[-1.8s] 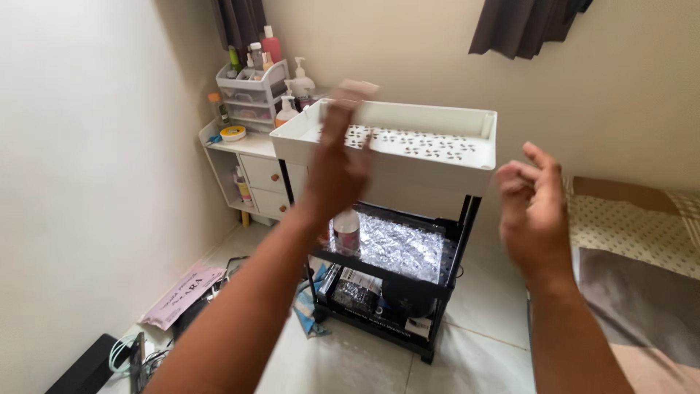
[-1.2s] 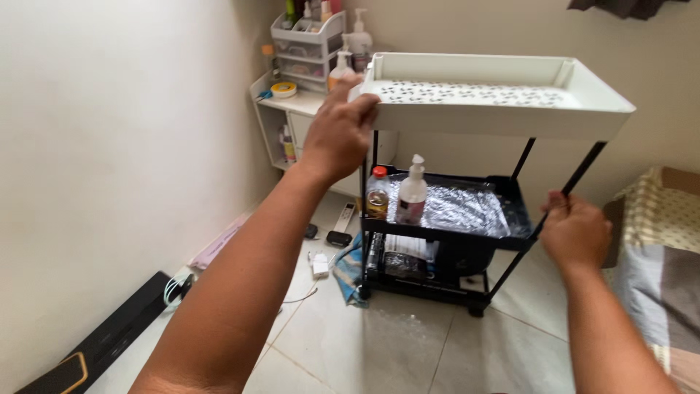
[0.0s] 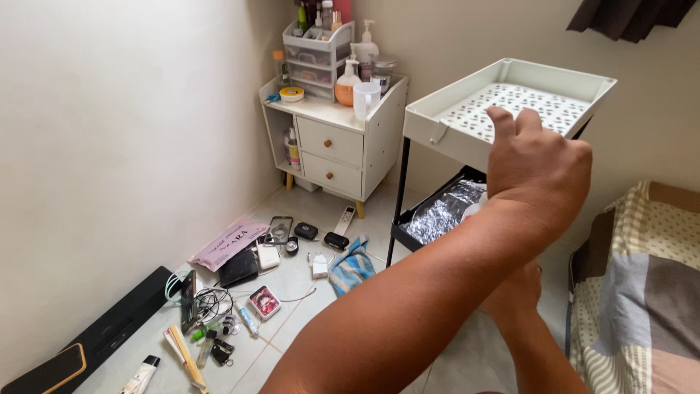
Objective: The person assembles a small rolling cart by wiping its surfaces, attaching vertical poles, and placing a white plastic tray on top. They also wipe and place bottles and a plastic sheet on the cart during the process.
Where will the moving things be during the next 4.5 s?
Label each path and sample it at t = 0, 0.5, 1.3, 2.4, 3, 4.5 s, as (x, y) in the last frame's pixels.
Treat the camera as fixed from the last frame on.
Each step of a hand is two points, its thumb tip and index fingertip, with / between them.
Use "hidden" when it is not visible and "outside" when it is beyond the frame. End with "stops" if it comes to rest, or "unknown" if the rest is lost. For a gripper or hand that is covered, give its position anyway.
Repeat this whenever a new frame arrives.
black rolling cart with white top tray: (465, 202) (512, 209) (514, 210) (480, 221) (489, 203) (486, 207)
left hand: (563, 163)/(555, 170) (468, 126)/(488, 109) (630, 185)/(670, 130) (645, 116)/(665, 58) (421, 82)/(415, 80) (416, 151)/(431, 161)
right hand: (481, 237)/(498, 231) (568, 229)/(580, 233) (606, 203)/(611, 209) (609, 176)/(610, 158) (646, 92)/(629, 75) outside

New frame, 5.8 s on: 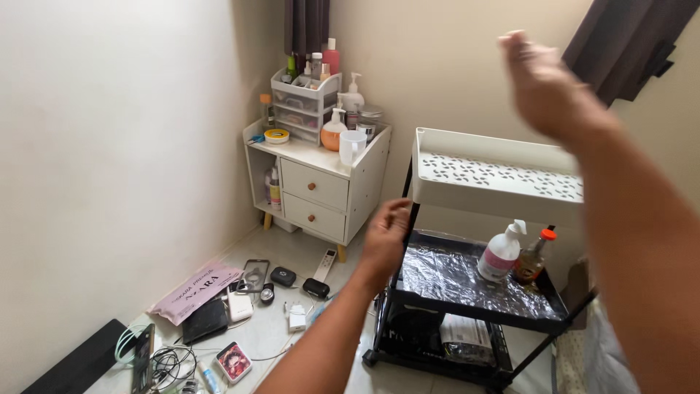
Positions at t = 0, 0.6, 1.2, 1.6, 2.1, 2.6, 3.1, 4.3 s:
black rolling cart with white top tray: (476, 265) (476, 265) (476, 265) (480, 266) (466, 255) (402, 278) (319, 309) (319, 309)
blue and white striped cloth: (315, 314) (315, 314) (315, 314) (315, 314) (315, 314) (313, 315) (302, 334) (321, 330)
left hand: (403, 206)/(412, 203) (434, 83)/(404, 67) (389, 100)/(396, 106) (392, 263)/(390, 248) (359, 278)/(359, 265) (337, 335)/(336, 338) (313, 378)/(308, 376) (319, 376)/(323, 362)
right hand: (519, 40)/(512, 48) (646, 85)/(670, 81) (692, 115)/(657, 125) (569, 285)/(562, 284) (551, 285)/(552, 300) unknown

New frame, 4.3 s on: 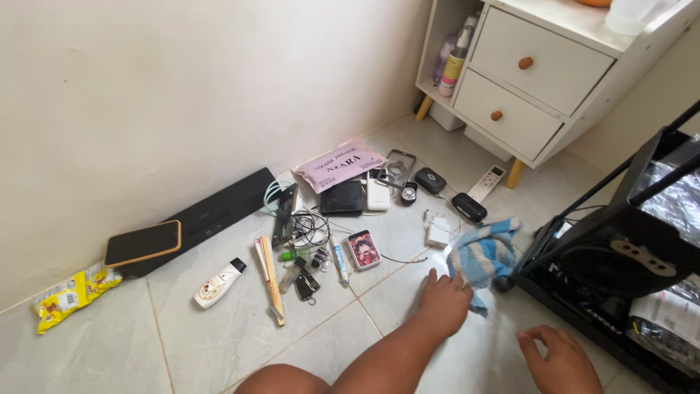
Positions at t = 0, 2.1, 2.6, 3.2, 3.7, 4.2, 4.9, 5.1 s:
blue and white striped cloth: (485, 254) hidden (362, 298) (362, 298) (362, 298) (362, 298) (366, 291) (373, 289)
pink AZARA plastic package: (340, 164) (340, 164) (340, 164) (345, 152) (394, 134) (425, 224) (396, 190) (389, 192)
left hand: (462, 299)/(469, 287) (442, 249)/(438, 235) (393, 231)/(383, 216) (329, 170)/(326, 169) (376, 139)/(376, 137) (403, 221)/(397, 220) (375, 215)/(380, 197) (370, 212)/(376, 194)
right hand: (521, 334)/(530, 337) (539, 283)/(554, 272) (529, 308)/(538, 297) (526, 321)/(536, 319) (525, 308)/(537, 308) (550, 307)/(548, 321) (368, 280)/(385, 274) (363, 264)/(373, 265)

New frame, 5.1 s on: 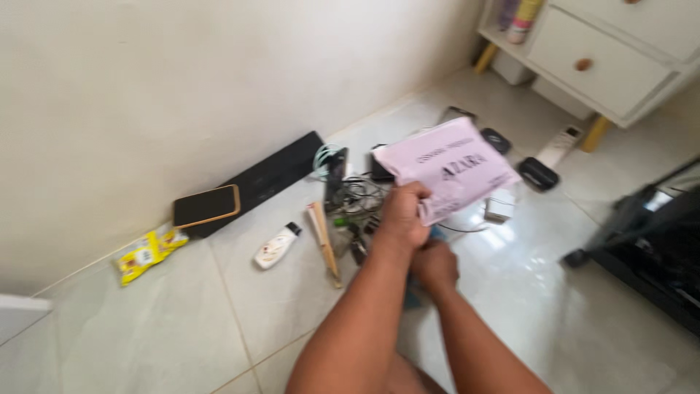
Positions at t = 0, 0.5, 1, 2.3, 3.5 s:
blue and white striped cloth: (421, 268) (585, 205) (513, 187) (646, 221) (558, 236)
pink AZARA plastic package: (448, 167) (506, 203) hidden (538, 196) (505, 192)
left hand: (424, 189)/(430, 169) (505, 209)/(513, 195) (509, 207)/(524, 198) (557, 234)/(499, 190) (514, 210)/(544, 210)
right hand: (413, 244)/(423, 245) (575, 232)/(568, 221) (537, 213)/(527, 224) (606, 195)/(598, 188) (524, 256)/(519, 235)

